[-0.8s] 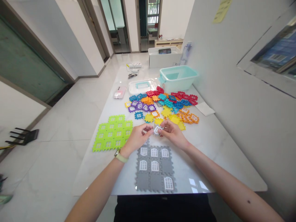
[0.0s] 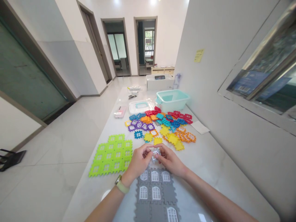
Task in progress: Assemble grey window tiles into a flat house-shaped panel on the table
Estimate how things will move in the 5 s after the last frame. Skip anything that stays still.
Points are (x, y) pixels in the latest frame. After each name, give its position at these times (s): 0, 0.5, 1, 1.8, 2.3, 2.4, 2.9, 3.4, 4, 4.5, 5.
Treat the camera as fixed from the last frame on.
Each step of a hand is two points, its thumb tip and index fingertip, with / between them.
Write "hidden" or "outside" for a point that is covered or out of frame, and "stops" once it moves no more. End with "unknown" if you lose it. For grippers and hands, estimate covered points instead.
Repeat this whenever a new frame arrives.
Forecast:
grey tile with white window: (156, 152) (154, 162) stops
plain grey tile: hidden hidden hidden hidden hidden hidden (158, 124) (162, 150) (163, 161) (164, 159) (166, 158)
left hand: (153, 152)/(154, 149) (145, 156)/(148, 156) (150, 168)/(148, 166) (163, 195)/(157, 166) (163, 197)/(162, 168) (163, 197)/(161, 168) (162, 196)/(161, 167) (163, 189)/(156, 165) (162, 188)/(160, 165) (163, 188)/(164, 167) (168, 175)/(163, 148)
right hand: (155, 154)/(154, 149) (155, 158)/(154, 157) (156, 157)/(156, 156) (155, 164)/(154, 160) (160, 136)/(157, 138) (159, 128)/(157, 129) (160, 127)/(155, 123) (165, 155)/(159, 146) (166, 168)/(160, 158) (168, 167)/(161, 166) (176, 153)/(169, 152)

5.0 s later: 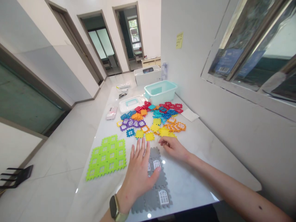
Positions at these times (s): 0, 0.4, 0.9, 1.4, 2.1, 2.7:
grey tile with white window: (146, 157) (146, 157) (146, 157) (144, 147) (138, 148) (137, 148)
plain grey tile: (155, 152) (155, 152) (155, 152) (152, 145) (145, 147) (144, 147)
grey window tile panel: (150, 182) (150, 182) (150, 182) (146, 166) (140, 168) (141, 167)
lime green tile panel: (107, 158) (107, 158) (107, 158) (105, 164) (106, 175) (98, 178)
right hand: (166, 145)/(159, 146) (169, 139)/(163, 140) (164, 142)/(160, 144) (141, 186)/(137, 161) (138, 166)/(135, 152) (148, 162)/(144, 150)

